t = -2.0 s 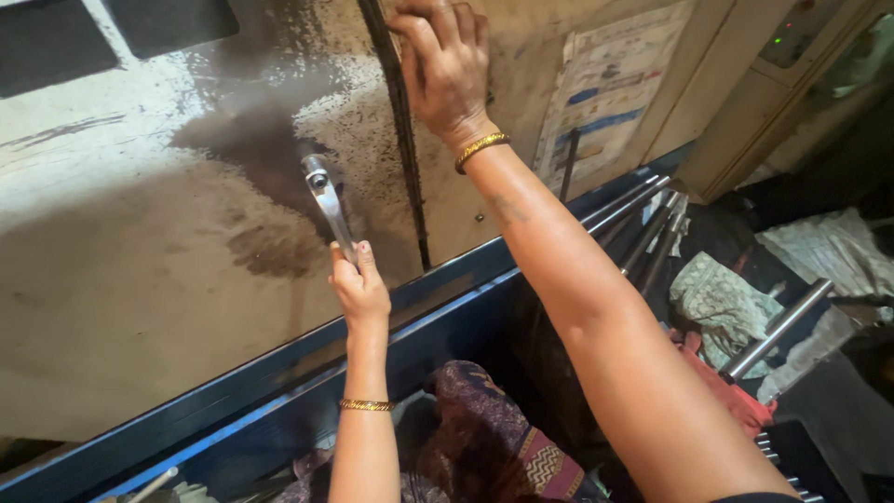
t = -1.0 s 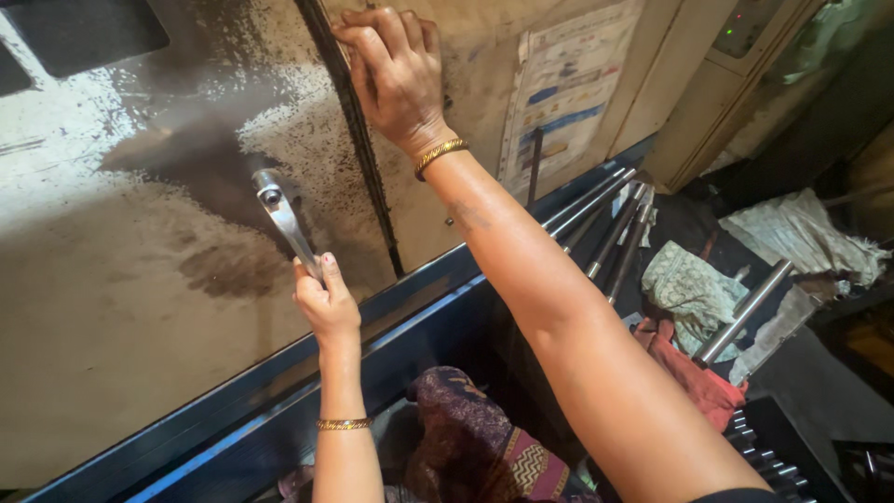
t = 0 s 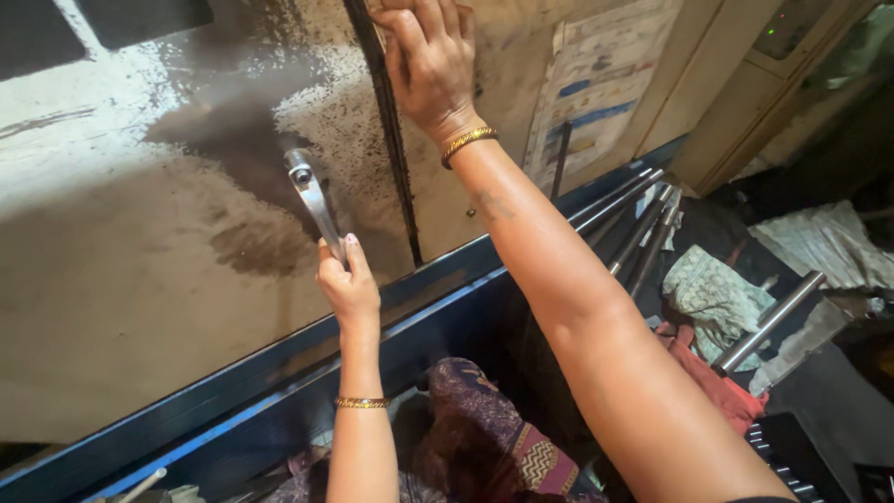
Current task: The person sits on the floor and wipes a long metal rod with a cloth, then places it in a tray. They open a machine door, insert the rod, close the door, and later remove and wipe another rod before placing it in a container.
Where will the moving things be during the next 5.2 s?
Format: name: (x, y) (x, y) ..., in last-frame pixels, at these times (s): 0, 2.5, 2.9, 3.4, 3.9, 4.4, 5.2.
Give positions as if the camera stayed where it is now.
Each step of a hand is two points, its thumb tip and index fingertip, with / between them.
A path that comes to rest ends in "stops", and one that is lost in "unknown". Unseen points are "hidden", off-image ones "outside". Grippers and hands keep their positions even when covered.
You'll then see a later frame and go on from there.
sliding machine door with metal handle: (182, 210) (182, 210) (182, 210) (154, 203) (94, 221) (13, 252) (17, 262)
left hand: (349, 235)/(351, 249) (351, 234)/(355, 246) (350, 233)/(354, 242) (354, 234)/(357, 245) (315, 248)/(316, 270) (259, 269)/(265, 289) (246, 275)/(260, 300)

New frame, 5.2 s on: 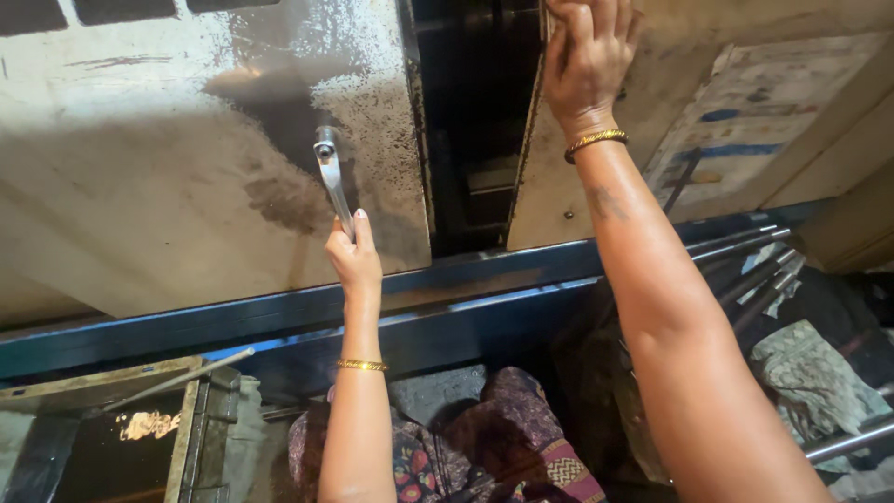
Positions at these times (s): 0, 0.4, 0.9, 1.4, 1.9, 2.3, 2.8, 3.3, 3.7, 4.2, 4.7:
sliding machine door with metal handle: (203, 154) (207, 153) (238, 163) (240, 170) (237, 168) (238, 169) (228, 166) (225, 167) (220, 162) (209, 154) (197, 153)
right hand: (562, 27)/(556, 5) (558, 24)/(555, 7) (615, 224)/(635, 214) (797, 226)/(794, 227) (665, 310)/(666, 305) (736, 177)/(740, 177) (648, 102)/(655, 90) (586, 22)/(588, 2) (588, 20)/outside stops

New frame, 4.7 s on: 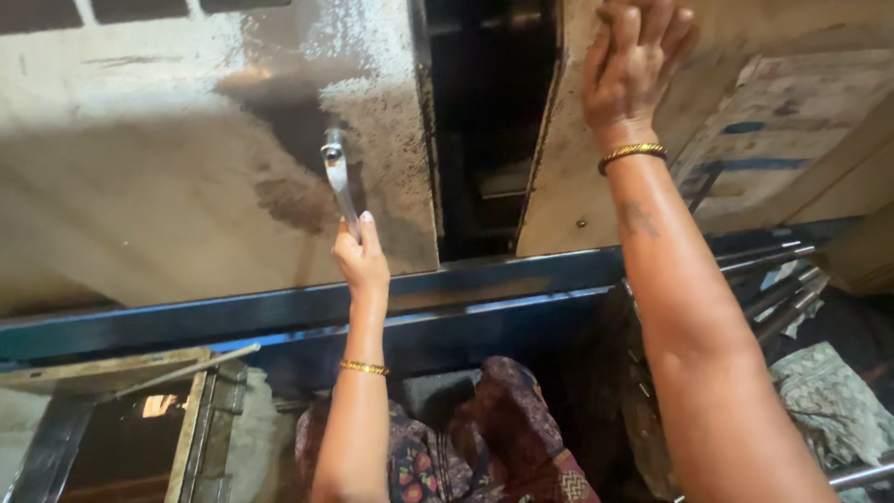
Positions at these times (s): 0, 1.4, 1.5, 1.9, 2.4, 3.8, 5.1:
sliding machine door with metal handle: (203, 156) (93, 174) (75, 178) (30, 175) (38, 162) (44, 163) hidden
shiny polished metal rod: (443, 27) (443, 27) (443, 27) (443, 27) (371, 33) (426, 152) (835, 347)
left hand: (367, 213)/(369, 229) (234, 156)/(227, 170) (217, 158)/(213, 173) (184, 160)/(181, 177) (187, 162)/(183, 181) (181, 167)/(179, 189) unknown
right hand: (609, 32)/(607, 16) (619, 38)/(616, 16) (623, 38)/(620, 16) (488, 84)/(479, 76) (360, 15)/(357, 24) (400, 106)/(389, 112) (803, 339)/(836, 327)

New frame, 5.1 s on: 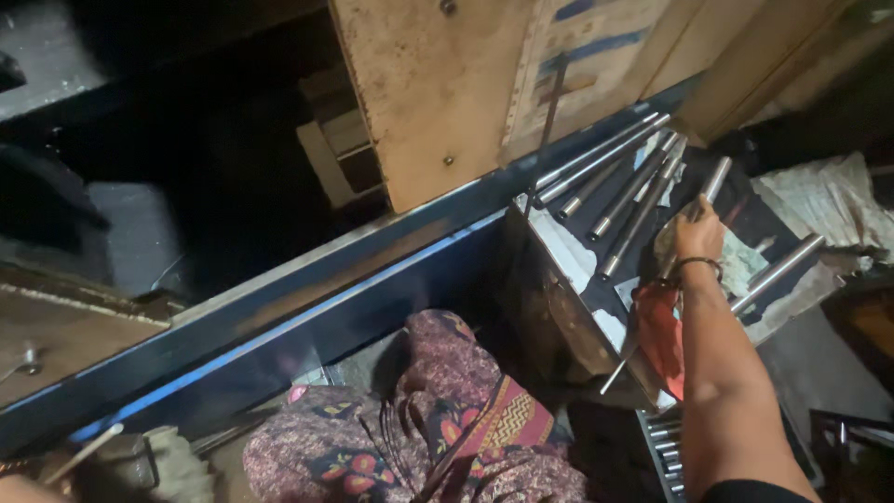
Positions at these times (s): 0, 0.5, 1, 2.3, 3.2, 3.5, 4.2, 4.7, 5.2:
sliding machine door with metal handle: hidden hidden (13, 328) outside outside outside outside outside outside
shiny polished metal rod: (703, 205) (683, 211) (663, 220) stops
dark metal rod with machined ends: (643, 214) (643, 214) (644, 215) (406, 257) outside outside outside outside outside
right hand: (675, 209)/(700, 188) (646, 202)/(657, 199) (628, 206)/(653, 206) (370, 281)/(378, 271) outside outside outside outside outside

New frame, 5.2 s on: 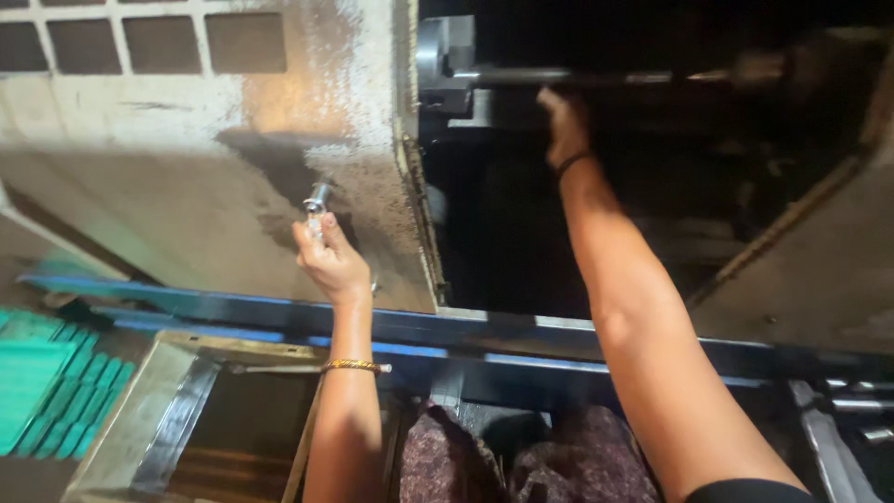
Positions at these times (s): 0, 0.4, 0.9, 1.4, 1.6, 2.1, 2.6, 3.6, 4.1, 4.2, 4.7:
sliding machine door with metal handle: (210, 175) (225, 181) (271, 204) (261, 196) (269, 202) (272, 201) (238, 211) (240, 234) (199, 212) (191, 212) (160, 222)
left hand: (327, 211)/(324, 227) (322, 212)/(322, 223) (322, 212)/(317, 223) (324, 210)/(320, 216) (323, 212)/(319, 217) (327, 210)/(324, 216) (327, 208)/(327, 217) (329, 218)/(329, 218) (329, 226)/(335, 239) (326, 229)/(332, 240) (303, 236)/(316, 236)
right hand: (534, 75)/(538, 71) (582, 243)/(579, 222) (885, 169)/outside (883, 170)/outside (889, 165)/outside (890, 161)/outside outside outside unknown

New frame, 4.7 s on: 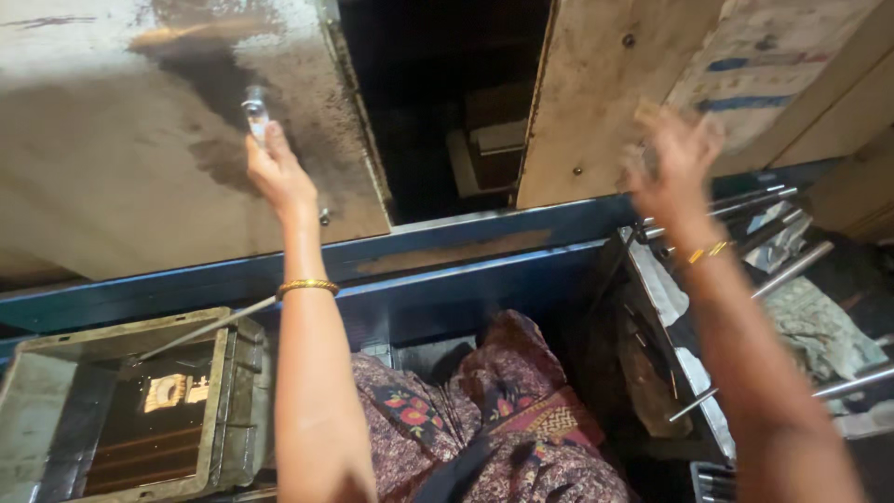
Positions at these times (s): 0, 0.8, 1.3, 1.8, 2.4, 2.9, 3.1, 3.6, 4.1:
sliding machine door with metal handle: (154, 126) (131, 128) (98, 131) (160, 157) stops
shiny polished metal rod: (782, 275) (782, 275) (782, 275) (782, 275) (782, 275) (598, 301) (609, 302) (533, 345) (214, 387)
pale green patterned cloth: (817, 331) (817, 331) (617, 338) (583, 308) (337, 346) (259, 359) (262, 360) (219, 367) (159, 398)
left hand: (270, 123)/(276, 131) (252, 135)/(249, 132) (217, 144)/(213, 136) (153, 152)/(158, 145) (273, 360)/(274, 338) (271, 351)/(276, 334) (267, 350)/(270, 332) (222, 353)/(227, 334) (149, 398)/(161, 383)
right hand: (633, 157)/(650, 112) (539, 310)/(551, 299) (599, 339)/(627, 330) (622, 312)/(631, 282) (347, 355)/(348, 340) (484, 308)/(529, 304) (503, 310)/(519, 319) (421, 419)/(444, 396) (187, 466)/(190, 441)

